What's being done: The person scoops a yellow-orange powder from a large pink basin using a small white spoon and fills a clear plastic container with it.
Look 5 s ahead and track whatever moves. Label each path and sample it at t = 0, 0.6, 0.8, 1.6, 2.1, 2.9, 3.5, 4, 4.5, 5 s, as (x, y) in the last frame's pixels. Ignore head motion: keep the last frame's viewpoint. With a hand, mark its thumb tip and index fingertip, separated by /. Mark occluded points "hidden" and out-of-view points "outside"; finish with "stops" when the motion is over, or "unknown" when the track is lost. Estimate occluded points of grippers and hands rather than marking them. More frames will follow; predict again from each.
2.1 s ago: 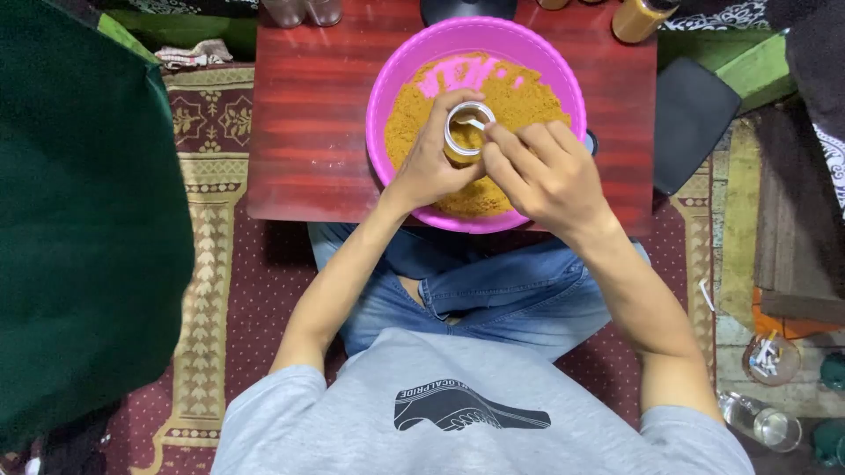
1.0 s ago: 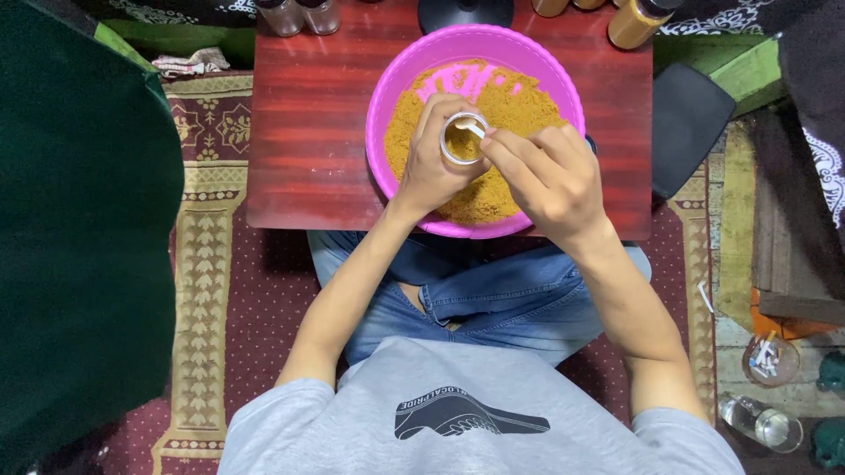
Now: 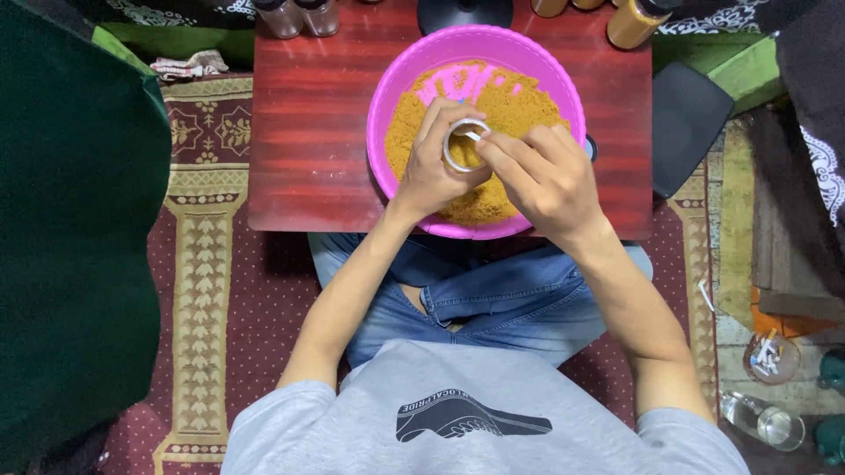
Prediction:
small white spoon: (474, 136) (475, 137) (472, 136) (473, 138) (478, 134) (473, 133) (467, 125) (470, 129) (458, 146) (472, 147)
left hand: (500, 161)/(484, 118) (499, 167)/(484, 121) (497, 164)/(478, 110) (503, 163)/(483, 116) (501, 165)/(484, 116) (495, 161)/(484, 108) (490, 153)/(467, 101) stops
right hand: (505, 141)/(478, 140) (507, 144)/(479, 140) (504, 142)/(474, 140) (496, 144)/(481, 144) (497, 137)/(482, 137) (496, 139)/(475, 136) (486, 142)/(472, 131) (496, 138)/(481, 133) (482, 150)/(471, 153) (503, 144)/(489, 152)

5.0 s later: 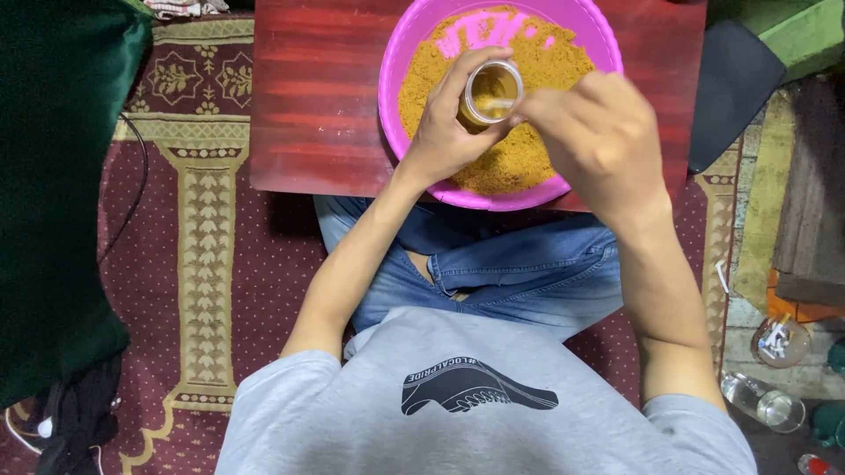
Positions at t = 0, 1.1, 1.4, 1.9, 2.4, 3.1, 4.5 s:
small white spoon: (502, 104) (491, 87) (492, 79) (498, 82) (493, 88) (503, 75) (482, 94)
left hand: (525, 125)/(504, 53) (518, 121)/(496, 51) (514, 123)/(492, 47) (518, 115)/(494, 50) (519, 116)/(496, 62) (513, 106)/(487, 46) (518, 121)/(483, 66)
right hand: (537, 102)/(522, 110) (518, 97)/(505, 93) (517, 98)/(502, 87) (522, 94)/(508, 87) (513, 101)/(499, 89) (527, 97)/(515, 84) (509, 103)/(492, 98)

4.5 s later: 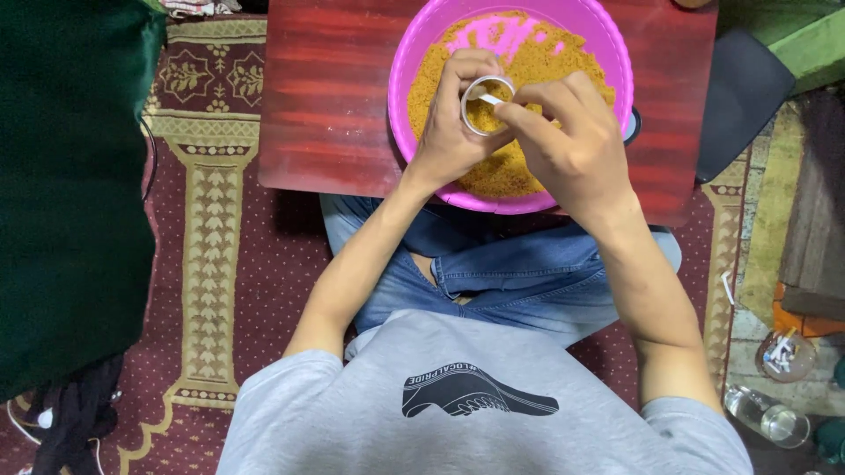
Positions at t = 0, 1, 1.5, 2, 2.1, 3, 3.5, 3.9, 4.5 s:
clear plastic jar: (488, 106) (475, 96) (480, 90) (473, 92) (476, 95) (462, 81) (441, 84) (403, 84) (367, 85)
small white spoon: (491, 100) (485, 111) (496, 86) (481, 95) (484, 86) (482, 75) (457, 77) (415, 72) (395, 60)
large pink basin: (510, 94) (510, 94) (510, 94) (510, 94) (510, 94) (510, 94) (510, 94) (474, 90) (440, 92)
left hand: (525, 128)/(492, 72) (514, 116)/(473, 56) (511, 112)/(478, 53) (513, 109)/(470, 53) (515, 113)/(473, 58) (498, 99)/(454, 42) (479, 95)/(432, 47) (440, 88)/(386, 54) (402, 78)/(344, 58)
right hand: (517, 110)/(501, 104) (515, 118)/(500, 112) (518, 105)/(502, 93) (506, 107)/(497, 105) (505, 102)/(496, 102) (518, 79)/(527, 67) (498, 79)/(499, 73) (453, 67)/(454, 59) (431, 54)/(429, 43)

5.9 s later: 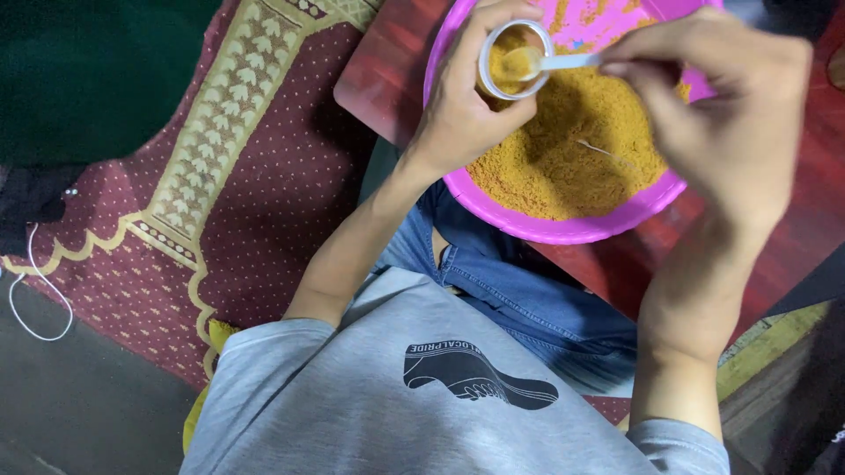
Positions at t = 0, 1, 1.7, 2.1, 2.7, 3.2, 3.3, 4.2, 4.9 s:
clear plastic jar: (512, 62) (501, 70) (485, 76) (492, 74) (516, 66) (525, 59) (525, 58) (573, 82) (582, 77)
small white spoon: (557, 62) (501, 78) (489, 63) (487, 69) (539, 52) (544, 48) (541, 51) (594, 87) (596, 71)
left hand: (532, 89)/(531, 15) (545, 97)/(507, 27) (531, 99)/(472, 28) (533, 96)/(500, 25) (553, 87)/(527, 19) (563, 90)/(539, 14) (563, 88)/(538, 9) (603, 113)/(590, 38) (602, 116)/(604, 35)
right hand: (622, 71)/(612, 51) (542, 85)/(528, 79) (521, 79)/(508, 71) (517, 83)/(503, 76) (575, 69)/(567, 63) (573, 70)/(564, 61) (569, 70)/(562, 58) (623, 110)/(619, 97) (611, 94)/(618, 73)

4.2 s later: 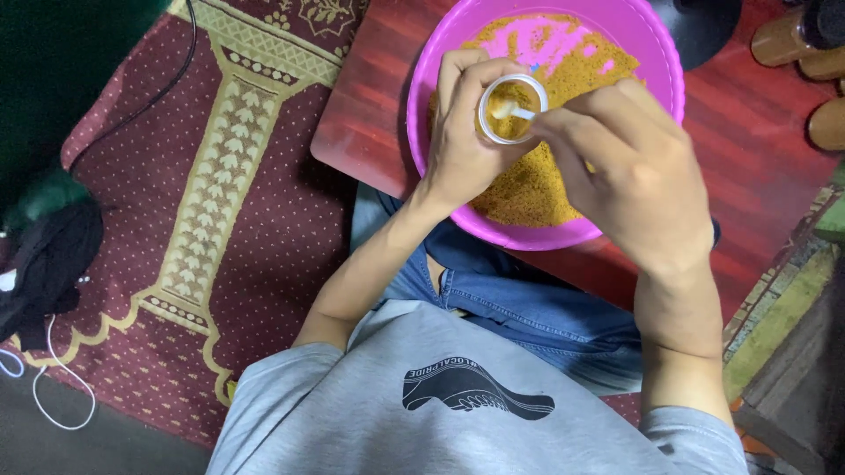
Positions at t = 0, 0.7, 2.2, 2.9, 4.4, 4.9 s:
clear plastic jar: (512, 110) (521, 104) (548, 127) (559, 123) (545, 115) (546, 109)
small white spoon: (522, 113) (524, 100) (566, 133) (583, 123) (564, 116) (565, 113)
left hand: (546, 131)/(517, 73) (547, 134)/(530, 68) (573, 165)/(578, 102) (578, 161)/(590, 98) (567, 157)/(568, 84) (561, 145)/(570, 77)
right hand: (552, 129)/(543, 119) (543, 116)/(541, 99) (583, 136)/(585, 133) (616, 144)/(583, 133) (581, 153)/(575, 128) (582, 146)/(574, 121)

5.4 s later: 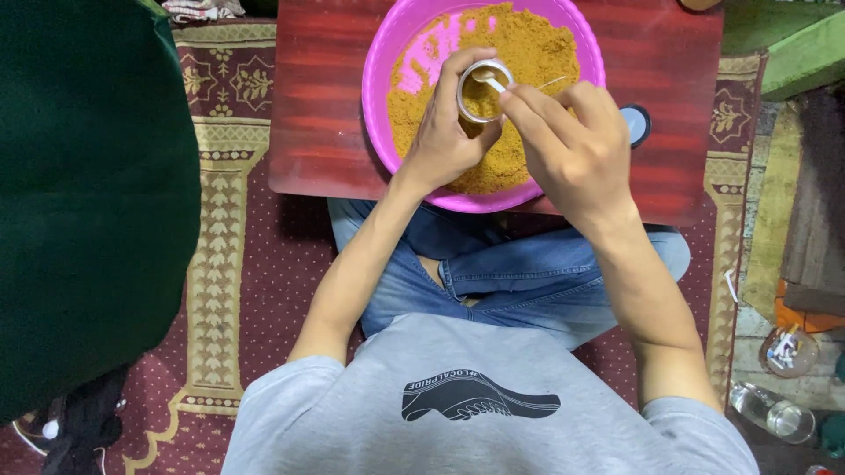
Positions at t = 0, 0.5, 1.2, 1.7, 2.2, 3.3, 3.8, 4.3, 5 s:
left hand: (506, 119)/(488, 51) (515, 138)/(500, 73) (519, 139)/(499, 65) (516, 131)/(504, 60) (514, 120)/(489, 63) (519, 132)/(496, 73) (515, 128)/(487, 57) (512, 127)/(487, 62) (515, 128)/(492, 71)
right hand: (526, 105)/(506, 90) (521, 113)/(504, 101) (517, 120)/(503, 99) (521, 112)/(507, 94) (521, 111)/(505, 93) (521, 113)/(501, 106) (531, 110)/(509, 95) (522, 115)/(505, 103) (522, 114)/(509, 100)

